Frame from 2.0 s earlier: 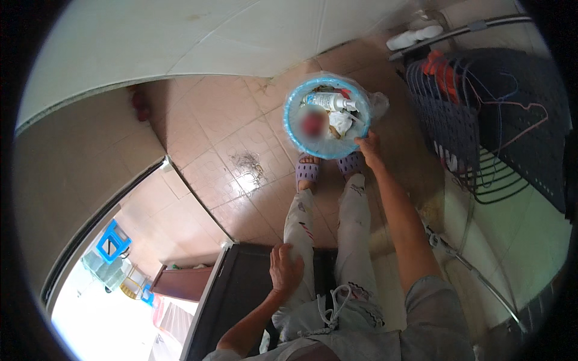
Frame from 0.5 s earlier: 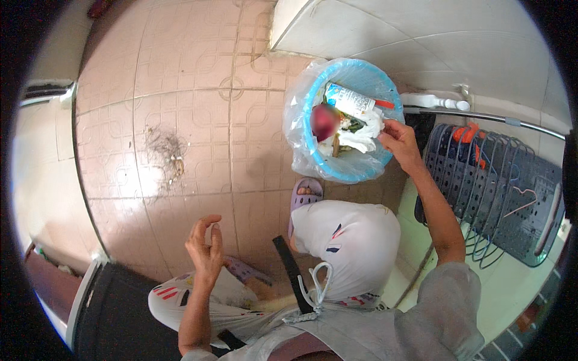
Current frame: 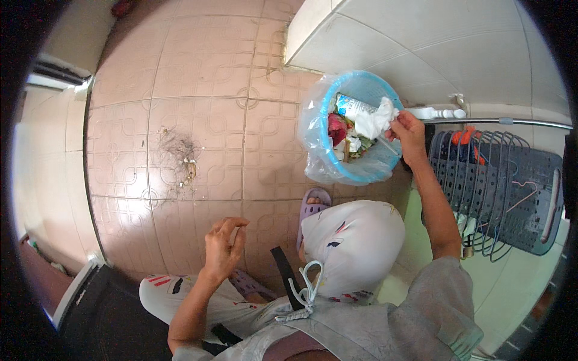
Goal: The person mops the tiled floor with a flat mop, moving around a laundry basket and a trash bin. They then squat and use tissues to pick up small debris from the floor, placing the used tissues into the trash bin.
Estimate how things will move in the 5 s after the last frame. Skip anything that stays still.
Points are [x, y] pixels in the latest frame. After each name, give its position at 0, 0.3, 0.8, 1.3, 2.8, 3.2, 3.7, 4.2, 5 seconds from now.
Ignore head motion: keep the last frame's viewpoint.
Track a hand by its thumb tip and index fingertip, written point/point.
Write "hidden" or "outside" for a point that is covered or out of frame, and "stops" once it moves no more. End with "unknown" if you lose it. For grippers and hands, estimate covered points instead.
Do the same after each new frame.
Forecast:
crumpled white tissue: [368, 125] [315, 101] [178, 191] [170, 209] [194, 197] [253, 165] [384, 131] [259, 98] [126, 220]
crumpled white tissue: [384, 114] [344, 79] [173, 179] [180, 111] [196, 187] [266, 152] [387, 142] [409, 118] [154, 111]
left hand: [240, 230]/[243, 224] [229, 229]/[230, 223] [175, 197]/[179, 192] [173, 217]/[169, 215] [197, 199]/[187, 194] [254, 170]/[246, 150] [353, 136]/[368, 120] [248, 114]/[242, 102] [116, 231]/[115, 227]
right hand: [392, 123]/[388, 118] [355, 92]/[348, 83] [180, 179]/[177, 178] [187, 114]/[183, 106] [198, 189]/[192, 187] [282, 158]/[265, 138] [395, 152]/[394, 139] [419, 133]/[414, 116] [158, 108]/[155, 105]

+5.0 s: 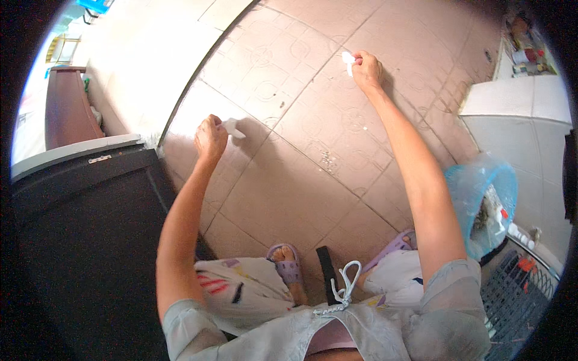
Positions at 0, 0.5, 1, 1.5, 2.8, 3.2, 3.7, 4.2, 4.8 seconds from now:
crumpled white tissue: [233, 128] [248, 150] [239, 156] [239, 165] [241, 169] [242, 169] [243, 137] [284, 182] [295, 173]
crumpled white tissue: [349, 62] [307, 153] [336, 109] [411, 86] [311, 133] [301, 135] [366, 117] [362, 144] [341, 131]
left hand: [218, 129]/[218, 125] [236, 155]/[235, 152] [240, 165]/[242, 162] [232, 173]/[233, 168] [235, 176]/[236, 171] [236, 175]/[236, 170] [237, 142]/[239, 139] [282, 191]/[284, 185] [290, 180]/[292, 175]
right hand: [356, 64]/[353, 58] [316, 147]/[308, 146] [349, 111]/[343, 109] [412, 92]/[410, 86] [321, 132]/[317, 133] [319, 130]/[307, 132] [370, 119]/[367, 113] [365, 146]/[362, 138] [348, 130]/[345, 125]

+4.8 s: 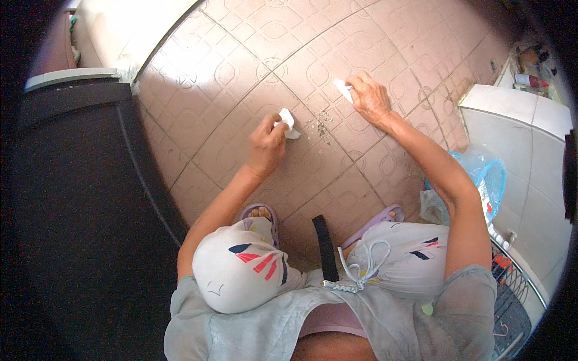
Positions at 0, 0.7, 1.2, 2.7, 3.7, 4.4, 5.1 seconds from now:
crumpled white tissue: [288, 124] [311, 140] [393, 101] [279, 141] [298, 156] [293, 142] [483, 172]
crumpled white tissue: [343, 89] [317, 146] [405, 106] [321, 87] [329, 120] [299, 149] [489, 194]
left hand: [281, 131]/[285, 125] [309, 147]/[308, 131] [397, 113]/[398, 96] [268, 143]/[270, 136] [291, 161]/[287, 154] [295, 146]/[299, 144] [480, 192]/[480, 191]
right hand: [351, 90]/[349, 84] [321, 146]/[317, 139] [409, 117]/[401, 106] [329, 85]/[322, 84] [338, 123]/[334, 120] [303, 140]/[298, 136] [490, 202]/[492, 197]

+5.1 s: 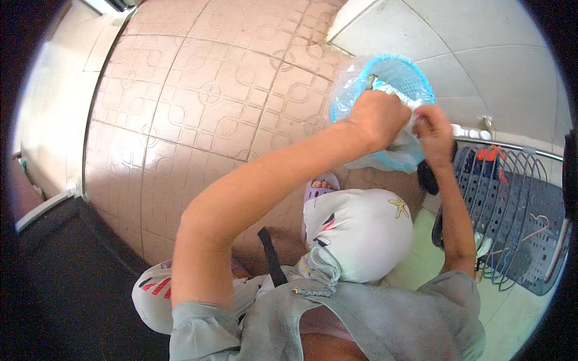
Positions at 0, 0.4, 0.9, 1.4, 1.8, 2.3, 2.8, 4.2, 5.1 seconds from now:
crumpled white tissue: [381, 88] [373, 72] [179, 153] [201, 181] [203, 176] [206, 183] [203, 185] [221, 180] [254, 163]
crumpled white tissue: [414, 106] [422, 93] [215, 125] [237, 153] [212, 167] [202, 153] [189, 136] [222, 174] [255, 157]
left hand: [395, 113]/[394, 111] [364, 79]/[365, 77] [169, 155]/[172, 154] [199, 189]/[196, 181] [206, 190]/[202, 179] [205, 194]/[205, 186] [201, 196]/[200, 188] [183, 197]/[177, 181] [191, 200]/[185, 185]
right hand: [422, 114]/[421, 107] [427, 97]/[423, 90] [231, 112]/[223, 108] [244, 154]/[240, 150] [219, 170]/[216, 166] [205, 150]/[201, 147] [194, 135]/[190, 136] [229, 178]/[222, 175] [264, 162]/[260, 157]

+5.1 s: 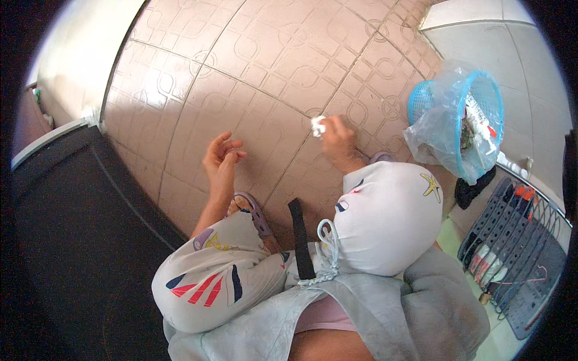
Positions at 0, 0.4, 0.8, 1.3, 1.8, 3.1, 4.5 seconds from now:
crumpled white tissue: [317, 128] [286, 90] [348, 82] [298, 136] [293, 138] [341, 115] [471, 133]
crumpled white tissue: [320, 123] [288, 84] [349, 77] [300, 130] [294, 133] [346, 111] [474, 129]
left hand: [234, 153]/[230, 133] [232, 157]/[229, 140] [235, 155]/[233, 138] [239, 156]/[238, 139] [241, 159]/[239, 141] [238, 154]/[236, 136] [212, 136]/[215, 120]
right hand: [328, 130]/[325, 124] [290, 94]/[284, 88] [353, 84]/[350, 77] [305, 137]/[305, 130] [302, 138]/[303, 132] [359, 108]/[336, 104] [469, 167]/[466, 160]

